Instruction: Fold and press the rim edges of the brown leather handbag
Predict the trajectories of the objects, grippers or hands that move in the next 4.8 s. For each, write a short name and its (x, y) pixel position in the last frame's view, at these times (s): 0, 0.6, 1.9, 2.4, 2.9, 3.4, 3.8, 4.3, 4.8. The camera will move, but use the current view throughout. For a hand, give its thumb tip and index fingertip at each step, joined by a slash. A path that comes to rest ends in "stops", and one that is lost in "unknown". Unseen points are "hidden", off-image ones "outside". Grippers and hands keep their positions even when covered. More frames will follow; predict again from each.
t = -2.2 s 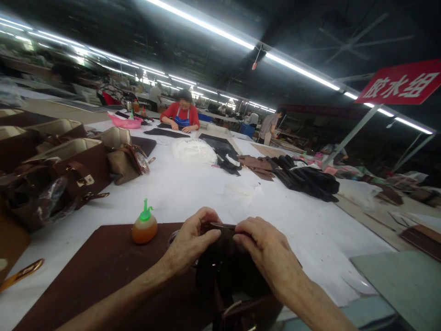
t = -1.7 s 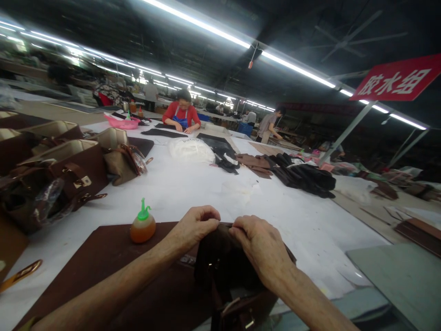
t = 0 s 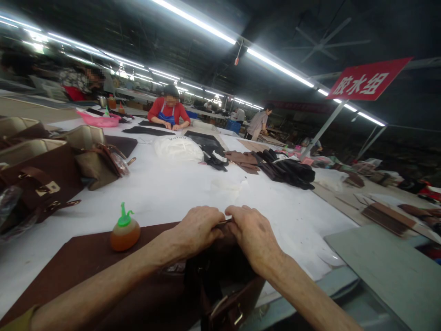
brown leather handbag: (223, 279) (233, 282) (229, 279) (229, 279) (228, 279) (228, 279) (232, 282) stops
left hand: (218, 233)/(220, 232) (221, 236)/(224, 238) (220, 234)/(226, 233) (224, 232)/(226, 233) (226, 233)/(219, 235) (229, 226)/(222, 232) (229, 230)/(221, 235) (232, 234)/(222, 239) (235, 237)/(224, 240)
right hand: (235, 225)/(228, 222) (249, 239)/(242, 231) (246, 227)/(248, 235) (245, 223)/(247, 232) (245, 221)/(246, 229) (246, 224)/(248, 226) (250, 240)/(247, 233) (249, 232)/(255, 245) (249, 229)/(260, 244)

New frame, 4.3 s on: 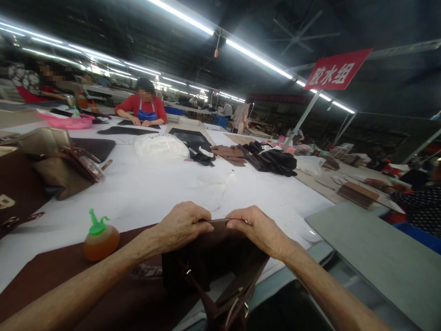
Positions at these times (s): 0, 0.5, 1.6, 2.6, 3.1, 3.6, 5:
brown leather handbag: (213, 276) (212, 276) (215, 284) (216, 288) (215, 294) (220, 287) (274, 322)
left hand: (212, 228)/(202, 234) (214, 230)/(203, 234) (196, 237)/(197, 240) (184, 236)/(184, 247) (193, 236)/(191, 247) (204, 246)/(195, 248) (246, 232)/(239, 240)
right hand: (229, 223)/(235, 235) (228, 220)/(240, 233) (217, 228)/(225, 238) (195, 230)/(214, 244) (200, 233)/(208, 240) (252, 242)/(253, 249) (245, 232)/(246, 239)

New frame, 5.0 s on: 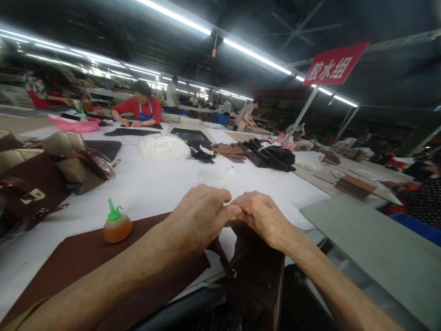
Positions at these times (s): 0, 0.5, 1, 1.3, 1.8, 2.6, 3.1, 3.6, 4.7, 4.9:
brown leather handbag: (249, 268) (246, 232) (210, 244) (194, 251) (193, 257) (197, 249) (198, 249) (203, 247) stops
left hand: (230, 207)/(225, 214) (206, 218)/(197, 194) (174, 209)/(192, 204) (176, 208)/(191, 204) (208, 217)/(218, 214) (207, 212)/(202, 218) (207, 205)/(205, 209) (206, 203)/(204, 207) stops

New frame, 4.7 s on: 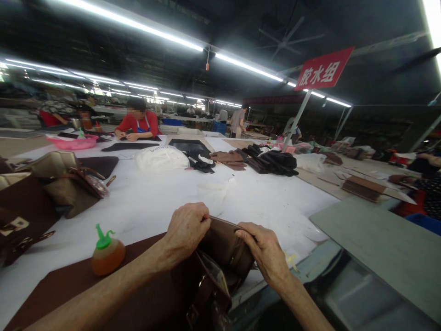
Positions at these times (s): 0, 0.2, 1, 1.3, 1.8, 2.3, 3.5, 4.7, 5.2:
brown leather handbag: (202, 277) (202, 277) (201, 275) (194, 275) (189, 277) (193, 275) (196, 277) (181, 277) (184, 278)
left hand: (203, 221)/(203, 226) (203, 220)/(203, 226) (204, 221)/(201, 226) (194, 224)/(198, 215) (196, 226)/(196, 229) (197, 224)/(194, 230) (198, 219)/(196, 228) (182, 235)/(184, 235) (184, 227)/(179, 236)
right hand: (238, 231)/(235, 231) (238, 229)/(239, 240) (224, 221)/(226, 229) (223, 222)/(224, 229) (224, 223)/(223, 227) (213, 223)/(215, 226) (209, 219)/(211, 227) (199, 221)/(205, 229) (195, 223)/(200, 227)

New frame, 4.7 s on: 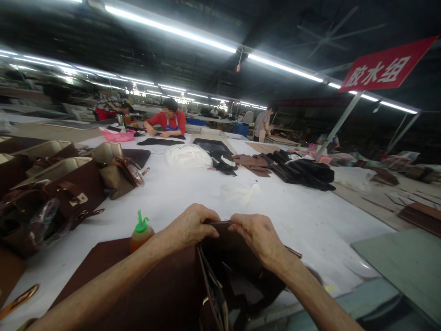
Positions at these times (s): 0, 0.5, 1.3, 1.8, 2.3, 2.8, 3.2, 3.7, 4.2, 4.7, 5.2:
brown leather handbag: (214, 279) (218, 281) (215, 281) (224, 288) (229, 289) (227, 289) (228, 286) (229, 284) (229, 280) (230, 274) (230, 275)
left hand: (216, 236)/(217, 236) (219, 228)/(213, 236) (216, 240)/(215, 229) (231, 233)/(249, 231) (259, 229)/(257, 233) (258, 226)/(251, 234) (248, 234)/(253, 226) (219, 239)/(224, 233) (220, 241)/(224, 228) (223, 229)/(225, 226) (223, 224)/(225, 227)
right hand: (232, 225)/(237, 235) (228, 226)/(232, 231) (223, 230)/(221, 234) (269, 237)/(282, 249) (272, 240)/(284, 254) (266, 232)/(267, 238) (263, 228)/(265, 237) (262, 227)/(254, 227) (263, 229)/(259, 233) (264, 229)/(259, 235) (265, 229)/(261, 237)

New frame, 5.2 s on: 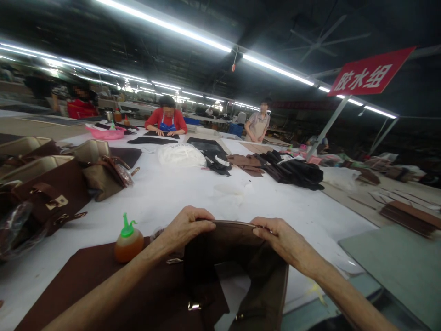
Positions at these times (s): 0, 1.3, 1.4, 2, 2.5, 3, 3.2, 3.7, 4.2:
left hand: (214, 227)/(216, 230) (232, 226)/(234, 232) (232, 226)/(235, 232) (202, 221)/(206, 210) (203, 229)/(204, 229) (203, 227)/(206, 231) (203, 228)/(206, 233) (195, 236)/(198, 227) (205, 229)/(203, 235)
right hand: (256, 231)/(253, 239) (253, 230)/(263, 241) (248, 228)/(257, 238) (237, 227)/(243, 237) (215, 226)/(222, 236) (212, 225)/(215, 234) (207, 226)/(207, 234) (208, 225)/(205, 230) (207, 227)/(211, 238)

